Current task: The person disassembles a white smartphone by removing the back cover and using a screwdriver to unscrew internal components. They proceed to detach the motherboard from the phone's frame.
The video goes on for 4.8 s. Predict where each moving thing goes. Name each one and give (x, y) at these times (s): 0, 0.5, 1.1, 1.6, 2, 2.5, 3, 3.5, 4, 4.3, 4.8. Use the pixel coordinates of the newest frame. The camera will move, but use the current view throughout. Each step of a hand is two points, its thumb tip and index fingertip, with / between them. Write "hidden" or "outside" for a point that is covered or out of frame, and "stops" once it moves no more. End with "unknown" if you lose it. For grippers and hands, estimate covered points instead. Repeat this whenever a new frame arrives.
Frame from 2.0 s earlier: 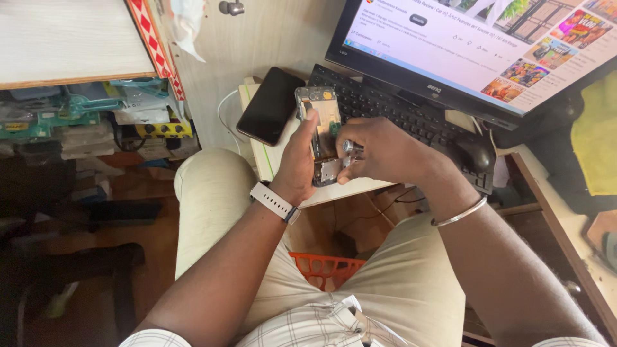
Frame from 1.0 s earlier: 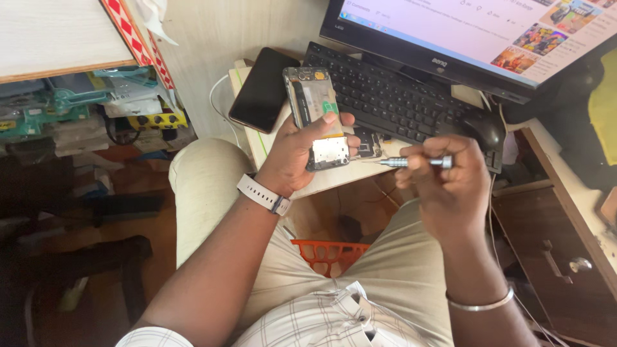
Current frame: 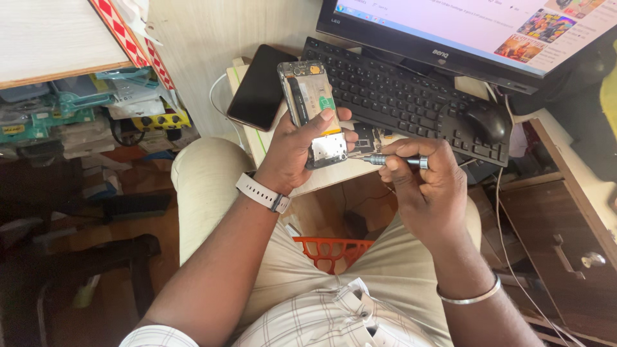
silver precision screwdriver: (393, 161) (380, 154) (375, 151) (405, 131) (386, 132) (398, 142) (359, 170) (400, 150) (381, 148) (379, 161) (347, 174)
small metal shield plate: (328, 147) (328, 148) (327, 146) (328, 145) (331, 150) (330, 149) (325, 150) (370, 122) (357, 135) hidden hidden
left hand: (329, 113)/(330, 92) (332, 115)/(326, 96) (329, 113)/(325, 96) (327, 110)/(325, 96) (334, 115)/(330, 105) (330, 113)/(330, 108) (327, 111)/(326, 106) (319, 107)/(320, 102) (291, 98)/(317, 85) (278, 92)/(325, 85) (290, 97)/(334, 96)
right hand: (390, 161)/(400, 152) (377, 166)/(391, 145) (369, 162)/(382, 136) (410, 126)/(430, 100) (383, 131)/(393, 111) (370, 152)/(386, 118) (332, 164)/(344, 150) (375, 134)/(385, 138) (354, 147)/(370, 138) (351, 161)/(358, 153) (330, 176)/(330, 165)

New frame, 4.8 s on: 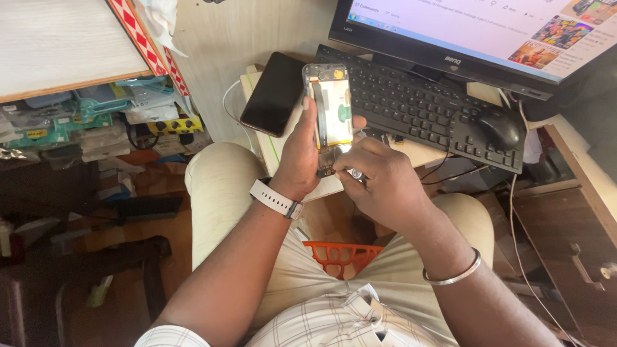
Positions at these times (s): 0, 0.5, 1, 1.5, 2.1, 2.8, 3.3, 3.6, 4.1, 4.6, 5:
opened smartphone frame with battery: (331, 117) (338, 120) (321, 118) (368, 117) (363, 154) (367, 160) stops
silver precision screwdriver: (357, 174) (353, 175) (396, 166) (442, 158) (436, 149) (407, 158) (406, 157) (407, 154) (403, 162) (404, 152) (401, 157)
phone motherboard: (333, 157) (334, 156) (336, 154) (408, 117) (378, 119) (381, 126) (381, 128) (381, 129) (378, 128) stops
left hand: (302, 99)/(345, 98) (315, 105)/(355, 115) (294, 101)/(335, 94) (283, 96)/(373, 103) (343, 119)/(389, 136) (357, 129)/(388, 163) (359, 135)/(387, 162) (361, 136)/(387, 162) (358, 133)/(386, 161) stops
right hand: (340, 177)/(340, 166) (343, 178)/(343, 171) (357, 171)/(368, 159) (421, 128)/(428, 112) (404, 139)/(413, 128) (387, 148)/(390, 136) (389, 151)/(388, 142) (384, 153)/(388, 146) (384, 151)/(383, 140) (382, 151)/(385, 144) (384, 152)/(381, 137)

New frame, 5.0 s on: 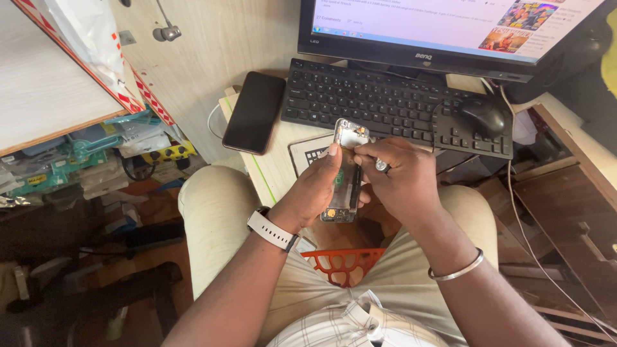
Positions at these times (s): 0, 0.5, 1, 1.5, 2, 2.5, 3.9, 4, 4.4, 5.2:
silver precision screwdriver: (381, 165) (384, 157) (395, 176) (400, 194) (395, 193) (399, 194) (396, 197) (398, 198) (403, 192) (431, 148)
left hand: (333, 145)/(367, 166) (337, 152)/(370, 171) (343, 158)/(370, 181) (348, 162)/(372, 175) (338, 155)/(371, 180) (340, 156)/(371, 168) (336, 154)/(367, 166) (338, 156)/(370, 172) (345, 159)/(373, 164) (334, 146)/(368, 152)
right hand: (364, 162)/(358, 147) (362, 163)/(368, 154) (369, 152)/(363, 142) (396, 142)/(362, 145) (401, 145)/(360, 149) (407, 144)/(355, 150) (395, 160)/(356, 150) (401, 153)/(355, 150) (411, 137)/(356, 152) (445, 126)/(420, 140)

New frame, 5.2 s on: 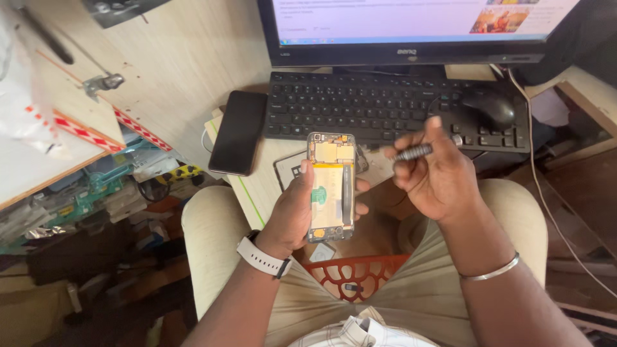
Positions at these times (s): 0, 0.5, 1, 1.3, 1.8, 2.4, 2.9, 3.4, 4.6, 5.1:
opened smartphone frame with battery: (332, 187) (345, 189) (347, 193) (353, 197) (354, 197) (353, 196) (353, 196) (351, 192) (321, 175) (321, 175)
silver precision screwdriver: (418, 151) (424, 145) (420, 149) (426, 137) (427, 137) (428, 153) (435, 149) (433, 192) (428, 185) (407, 186)
phone motherboard: (333, 150) (353, 156) (357, 160) (366, 168) (368, 169) (367, 166) (368, 167) (368, 166) (327, 192) (326, 194)
left hand: (303, 163)/(349, 162) (324, 163)/(360, 167) (331, 168)/(364, 175) (338, 171)/(369, 186) (340, 172)/(370, 188) (342, 171)/(368, 183) (340, 171)/(367, 181) (332, 167)/(367, 181) (324, 183)/(338, 159) (320, 180)/(337, 161)
right hand: (433, 125)/(405, 143) (404, 154)/(406, 140) (398, 158)/(402, 145) (403, 149)/(398, 147) (406, 146)/(400, 149) (378, 161)/(399, 158) (383, 159)/(399, 161) (388, 187)/(410, 179) (395, 168)/(375, 179) (365, 188)/(364, 174)

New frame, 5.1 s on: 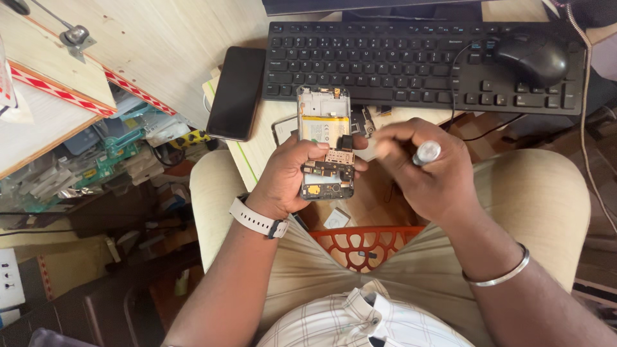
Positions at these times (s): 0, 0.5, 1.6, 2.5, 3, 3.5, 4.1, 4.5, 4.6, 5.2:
opened smartphone frame with battery: (326, 140) (330, 141) (330, 142) (342, 155) (338, 155) (344, 157) (343, 160) (342, 162) (342, 163) (303, 125)
silver precision screwdriver: (424, 154) (381, 186) (377, 191) (433, 136) (403, 146) (391, 146) (402, 134) (412, 126) (420, 123) (484, 96)
phone motherboard: (331, 161) (331, 167) (331, 168) (359, 122) (346, 117) (353, 120) (352, 123) (351, 124) (354, 125) (402, 85)
left hand: (323, 145)/(346, 124) (306, 124)/(346, 121) (294, 115)/(346, 118) (324, 132)/(363, 136) (330, 130)/(361, 134) (339, 141)/(354, 164) (341, 140)/(366, 157) (339, 137)/(368, 142) (338, 137)/(367, 142) (320, 123)/(330, 99)
right hand: (374, 155)/(374, 139) (348, 195)/(349, 159) (350, 193)/(347, 159) (389, 122)/(388, 112) (368, 140)/(377, 133) (368, 141)/(376, 131) (368, 144)/(377, 142) (369, 139)/(375, 115) (376, 135)/(382, 122) (431, 103)/(436, 100)

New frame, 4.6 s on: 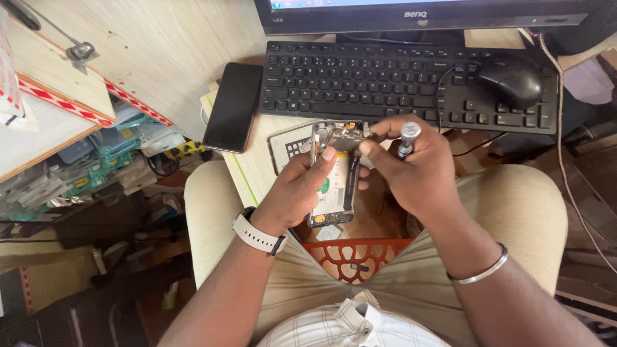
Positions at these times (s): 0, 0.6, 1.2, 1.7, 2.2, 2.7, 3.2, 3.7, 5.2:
opened smartphone frame with battery: (335, 174) (298, 138) (316, 141) (330, 145) (309, 145) stops
silver precision screwdriver: (408, 138) (465, 114) (457, 114) (443, 118) (430, 129) (421, 140) (408, 154) (382, 168) (366, 174)
phone motherboard: (346, 139) (391, 103) (383, 114) (373, 124) (356, 149) (349, 147) (351, 146) (351, 152) (324, 130)
left hand: (330, 150)/(358, 155) (313, 137)/(323, 114) (324, 149)/(314, 116) (346, 150)/(321, 116) (347, 166)/(337, 126) (340, 161)/(329, 127) (342, 163)/(335, 134) (342, 165)/(342, 142) (323, 149)/(302, 120)
right hand: (367, 149)/(372, 137) (417, 120)/(422, 117) (411, 127)/(413, 125) (400, 130)/(399, 128) (390, 142)/(380, 133) (375, 158)/(369, 132) (369, 152)/(383, 142) (355, 161)/(365, 148) (349, 156)/(354, 141)

